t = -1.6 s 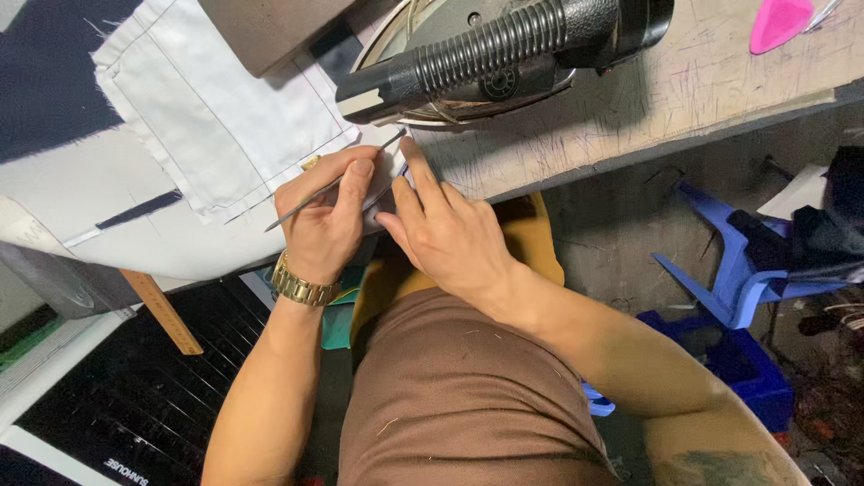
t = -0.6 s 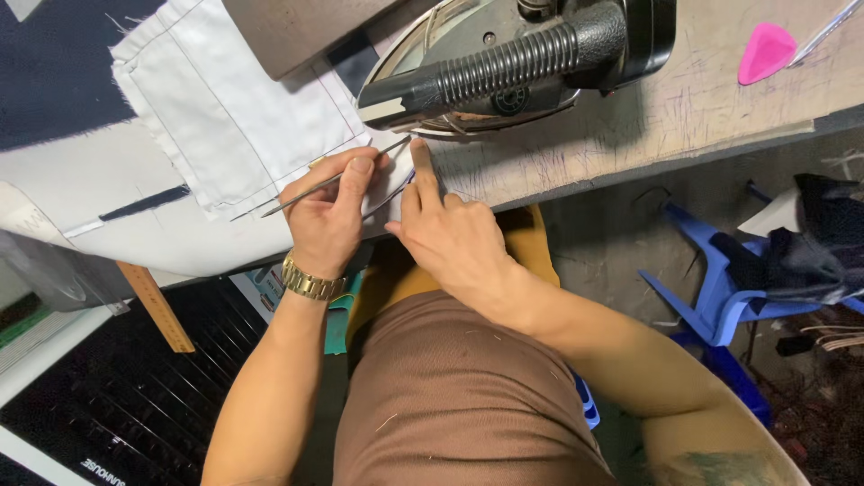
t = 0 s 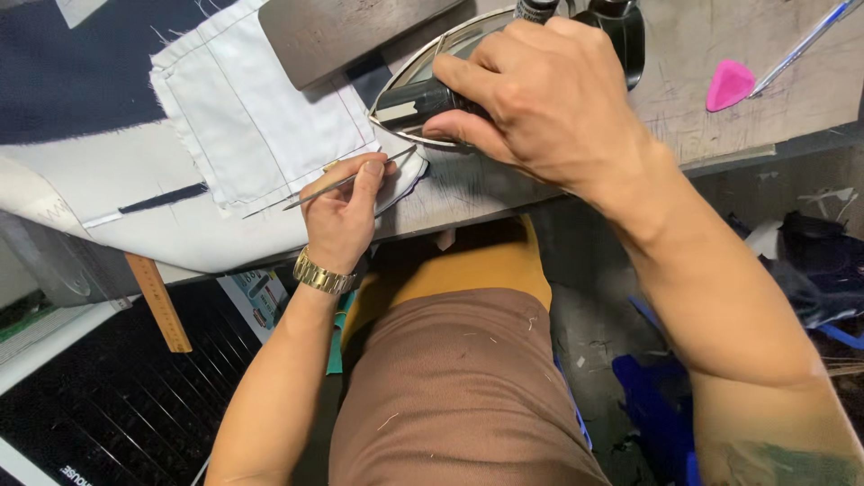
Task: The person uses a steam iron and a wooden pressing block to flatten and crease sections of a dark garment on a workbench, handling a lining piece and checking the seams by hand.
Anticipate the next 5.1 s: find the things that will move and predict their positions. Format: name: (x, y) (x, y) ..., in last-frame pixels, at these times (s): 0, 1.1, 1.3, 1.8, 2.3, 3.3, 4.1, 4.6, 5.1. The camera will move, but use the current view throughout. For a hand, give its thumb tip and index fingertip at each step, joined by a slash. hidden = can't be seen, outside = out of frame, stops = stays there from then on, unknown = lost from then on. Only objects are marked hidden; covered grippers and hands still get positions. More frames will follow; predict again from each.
steam iron: (506, 78) (508, 98) (508, 98) (508, 98) (508, 98) (508, 98) (508, 98) (508, 98) (496, 113)
thin metal rod: (348, 178) (349, 170) (346, 165) (373, 169) (375, 170) (359, 169) (345, 161) (352, 170) (349, 174)
left hand: (376, 162)/(384, 160) (381, 154)/(391, 150) (377, 151)/(387, 146) (409, 156)/(424, 157) (404, 160)/(417, 163) (386, 162)/(398, 160) (377, 156)/(387, 152) (382, 159)/(394, 156) (373, 162)/(385, 163)
right hand: (419, 127)/(456, 74) (414, 203)/(427, 183) (398, 213)/(407, 188) (403, 225)/(406, 208) (402, 226)/(406, 189) (390, 210)/(413, 181) (384, 221)/(415, 182) (378, 224)/(405, 184) (415, 129)/(482, 93)

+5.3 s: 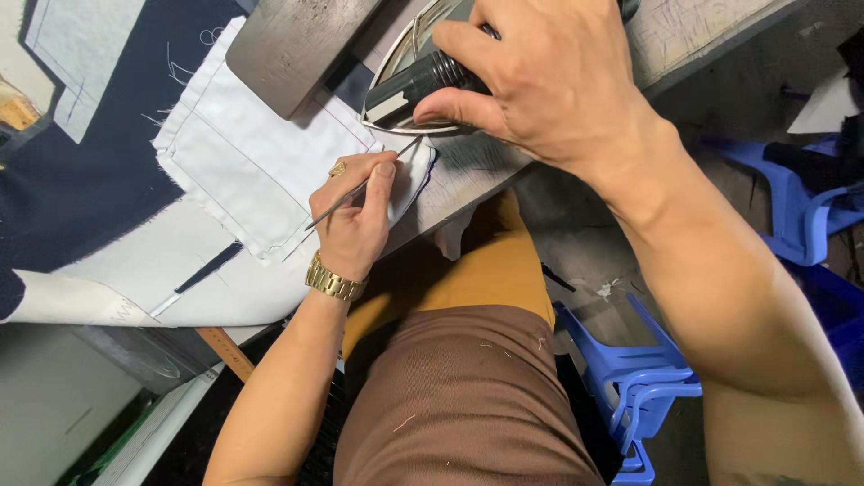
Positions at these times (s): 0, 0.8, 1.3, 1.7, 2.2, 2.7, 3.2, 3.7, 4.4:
steam iron: (486, 65) (507, 68) stops
thin metal rod: (363, 184) (359, 175) (353, 164) (358, 169) (374, 181) (378, 176) (369, 174) (359, 172) (367, 174)
left hand: (382, 163)/(395, 158) (384, 152)/(396, 146) (384, 145)/(393, 142) (388, 151)/(395, 144) (401, 161)/(415, 154) (404, 155)/(416, 148) (396, 155)/(407, 148) (385, 157)/(395, 149) (393, 157)/(402, 151)
right hand: (409, 111)/(466, 49) (414, 203)/(414, 181) (426, 191)/(440, 176) (426, 158)/(444, 153) (435, 169)/(432, 163) (441, 170)/(435, 172) (443, 167)/(436, 171) (437, 166)/(434, 168) (436, 167)/(435, 171)

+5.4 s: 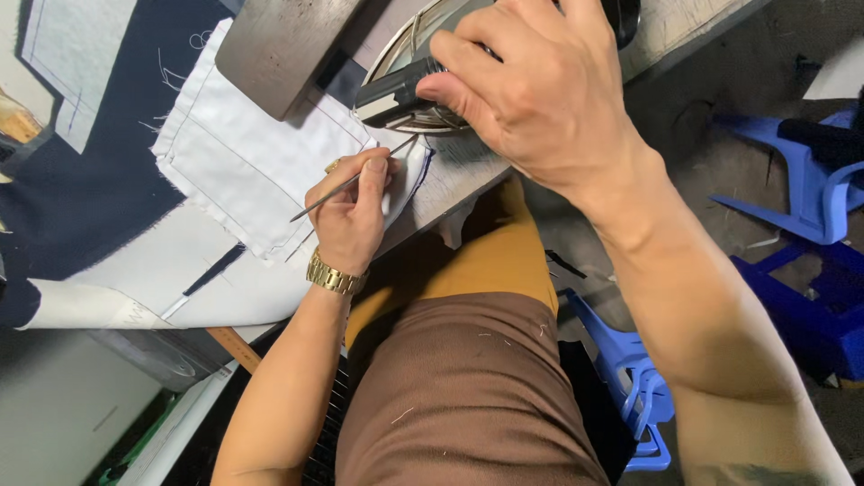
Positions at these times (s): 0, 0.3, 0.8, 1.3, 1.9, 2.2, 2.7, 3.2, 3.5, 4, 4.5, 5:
steam iron: (493, 68) (500, 73) (504, 77) (504, 77) (504, 77) (504, 77) (504, 77) (504, 77) (500, 76) (502, 92) stops
thin metal rod: (352, 178) (352, 179) (345, 169) (345, 171) (352, 184) (371, 179) (359, 177) (360, 181) (358, 182) (357, 183) (350, 172) (349, 166)
left hand: (376, 160)/(387, 155) (377, 160)/(388, 155) (377, 150)/(387, 146) (379, 154)/(389, 155) (379, 164)/(390, 159) (403, 158)/(413, 157) (386, 160)/(397, 155) (383, 162)/(394, 153) (381, 164)/(393, 163) (379, 166)/(392, 162) (381, 155)/(390, 150) (382, 151)/(390, 148)
right hand: (414, 77)/(448, 54) (418, 95)/(459, 70) (430, 200)/(445, 176) (432, 196)/(472, 161) (407, 198)/(417, 171) (421, 195)/(424, 178) (418, 194)/(423, 180) (414, 198)/(424, 183) (427, 93)/(466, 61) (421, 135)/(461, 82) (420, 214)/(433, 191) (415, 205)/(441, 169)

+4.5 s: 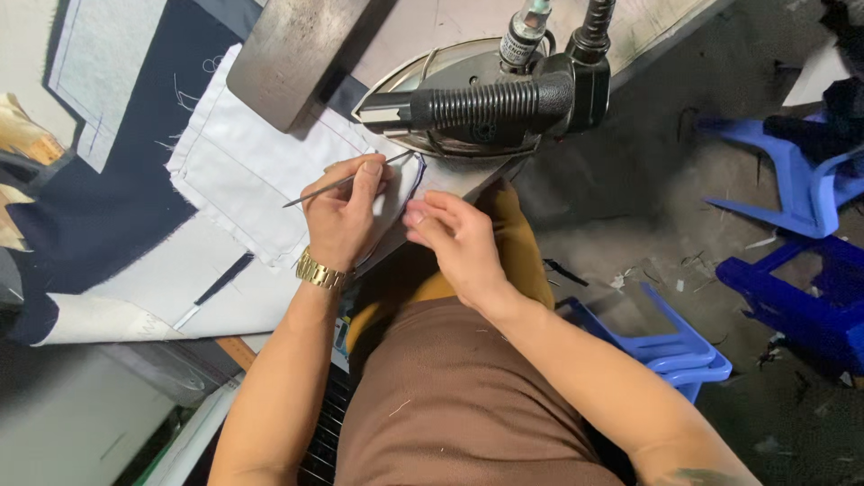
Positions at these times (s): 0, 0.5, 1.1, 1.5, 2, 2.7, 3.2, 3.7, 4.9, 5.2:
steam iron: (482, 103) (482, 103) (482, 103) (482, 103) (482, 103) (471, 104) (457, 122) (459, 130) (473, 133) (471, 134)
thin metal rod: (347, 180) (346, 174) (354, 193) (357, 186) (354, 184) (352, 188) (355, 191) (306, 234) (355, 171) (374, 171)
left hand: (375, 163)/(384, 158) (376, 159)/(384, 156) (380, 178)/(390, 169) (388, 169)/(397, 163) (380, 172)/(389, 166) (375, 171)/(385, 168) (373, 176)/(386, 172) (350, 253)/(320, 188) (342, 195)/(351, 180) (362, 198)/(371, 183)
right hand: (414, 216)/(426, 196) (409, 207)/(432, 174) (395, 205)/(403, 195) (396, 211)/(405, 198) (394, 209)/(404, 196) (388, 162)/(420, 85) (392, 149)/(428, 109) (395, 149)/(441, 115) (426, 147)/(476, 123) (430, 141)/(477, 118)

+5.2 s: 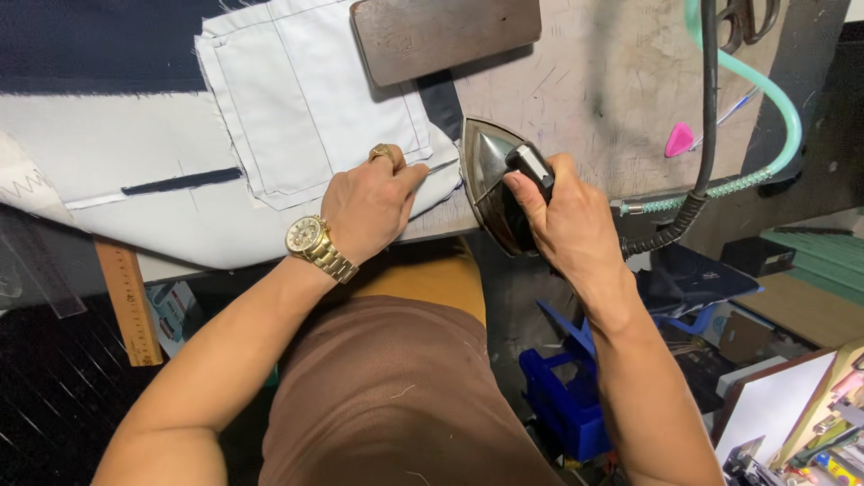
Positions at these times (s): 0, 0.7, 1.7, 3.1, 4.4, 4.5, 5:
steam iron: (510, 185) (513, 188) (623, 76) (691, 5) stops
brown pressing block: (445, 35) (445, 35) (445, 35) (485, 137) (477, 133) (477, 130) (469, 124)
thin metal rod: (435, 169) (439, 167) (445, 167) (437, 170) (279, 49) (261, 35) outside
white pocket lining: (304, 103) (304, 103) (304, 103) (304, 103) (310, 81) (321, 62) (321, 62)
left hand: (411, 184)/(423, 175) (413, 183)/(424, 175) (391, 191)/(418, 171) (398, 185)/(411, 178) (302, 116)/(270, 107) (281, 68)/(243, 55) outside
right hand: (512, 179)/(543, 181) (512, 189)/(546, 189) (662, 3)/outside (460, 178)/(489, 146) (457, 170)/(486, 143) (460, 169)/(488, 142) (461, 160)/(499, 135)

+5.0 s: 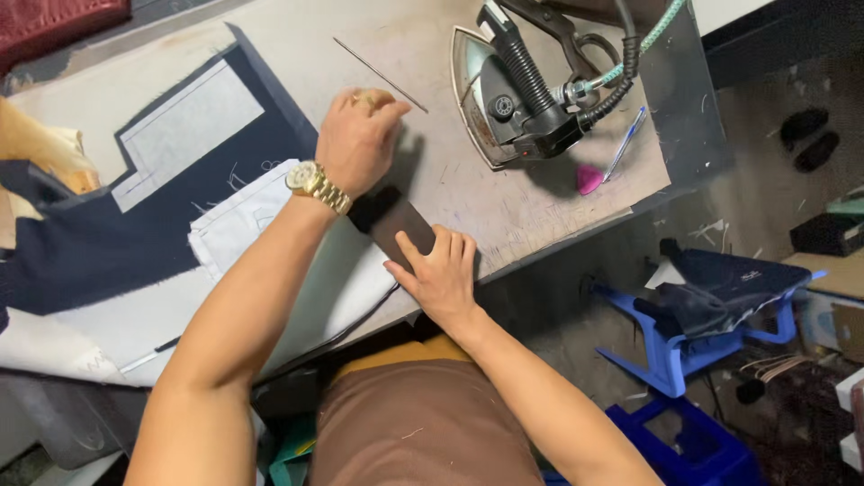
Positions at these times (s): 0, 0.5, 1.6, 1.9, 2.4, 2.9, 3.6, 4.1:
steam iron: (516, 97) (516, 97) (516, 97) (516, 97) (516, 97) (516, 97) (309, 269) (330, 301)
brown pressing block: (396, 227) (412, 249) (479, 223) (479, 223) (479, 223) (479, 223) (479, 191) (497, 171)
navy garment with white interfacing: (175, 236) (175, 236) (175, 236) (174, 241) (188, 225) (222, 214) stops
left hand: (389, 119)/(406, 108) (524, 166)/(579, 116) (357, 308)/(354, 300) (363, 276)/(364, 265) (367, 267)/(380, 233) (498, 100)/(467, 78) (325, 283)/(342, 235) (354, 306)/(364, 264)
right hand: (385, 259)/(402, 234) (387, 270)/(404, 246) (417, 268)/(428, 253) (386, 272)/(405, 259) (401, 258)/(413, 256) (545, 127)/(532, 120) (463, 211)/(486, 190) (484, 180)/(510, 166)

